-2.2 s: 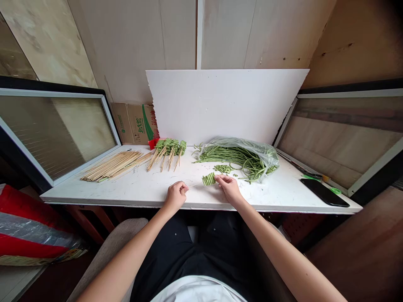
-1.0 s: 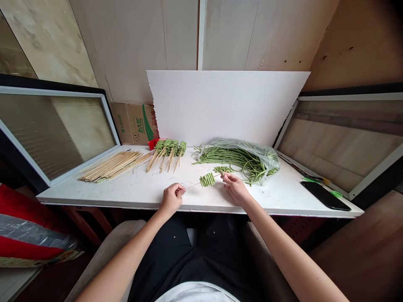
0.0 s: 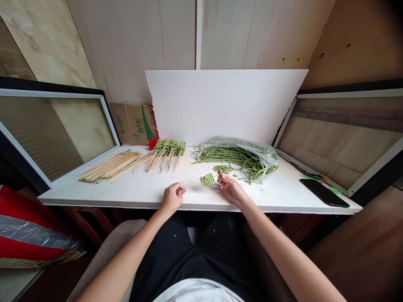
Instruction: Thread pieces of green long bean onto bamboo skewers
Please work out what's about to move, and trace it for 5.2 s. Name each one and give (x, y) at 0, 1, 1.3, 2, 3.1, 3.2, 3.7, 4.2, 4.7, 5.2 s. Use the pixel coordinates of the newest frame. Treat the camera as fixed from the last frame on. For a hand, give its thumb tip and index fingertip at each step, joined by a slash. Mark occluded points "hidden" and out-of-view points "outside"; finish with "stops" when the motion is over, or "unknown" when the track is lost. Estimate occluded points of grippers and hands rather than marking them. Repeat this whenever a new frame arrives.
right hand: (222, 174)/(219, 173) (222, 174)/(218, 173) (222, 174)/(219, 173) (221, 175)/(219, 175) (220, 175)/(221, 179) (220, 175)/(221, 179) (218, 175)/(220, 181) (213, 178)/(214, 180) (214, 176)/(210, 175) (209, 176)/(209, 178)

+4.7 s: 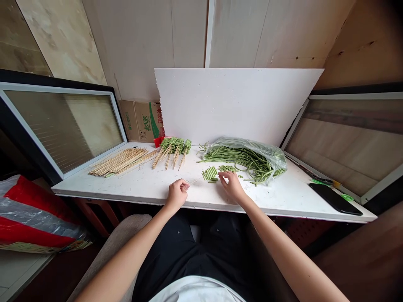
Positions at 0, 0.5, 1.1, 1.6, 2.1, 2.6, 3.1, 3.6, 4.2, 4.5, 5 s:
right hand: (219, 176)/(216, 175) (214, 175)/(215, 177) (228, 174)/(227, 172) (230, 173)/(226, 172) (228, 173)/(226, 173) (228, 173)/(226, 173) (228, 174)/(227, 176) (227, 174)/(226, 176) (227, 174)/(226, 175) (227, 174)/(226, 177) (223, 175)/(223, 177)

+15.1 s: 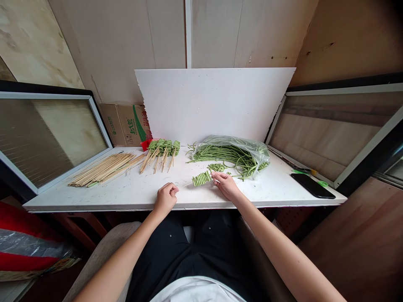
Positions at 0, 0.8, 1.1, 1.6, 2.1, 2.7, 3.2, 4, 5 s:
bamboo skewer with green bean pieces: (200, 180) (200, 180) (200, 179) (200, 179) (200, 179) (201, 179) (200, 179) (203, 178) (182, 158)
left hand: (174, 190)/(176, 193) (174, 190)/(176, 193) (174, 190)/(177, 193) (174, 190)/(176, 193) (173, 190)/(176, 194) (174, 190)/(176, 194) (174, 190)/(176, 194) (178, 189)/(180, 191) (172, 178)/(171, 180)

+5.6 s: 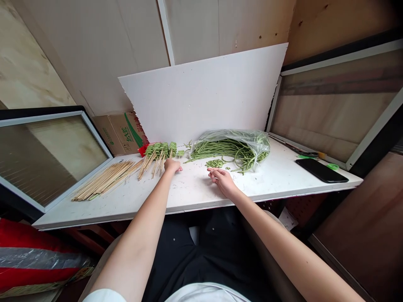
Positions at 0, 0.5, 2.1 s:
bamboo skewer with green bean pieces: (179, 155) (177, 154) (168, 153)
left hand: (180, 167)/(180, 166) (180, 164)/(178, 163) (161, 185)/(164, 189)
right hand: (211, 170)/(208, 170) (210, 171)/(207, 172) (170, 161)/(171, 159)

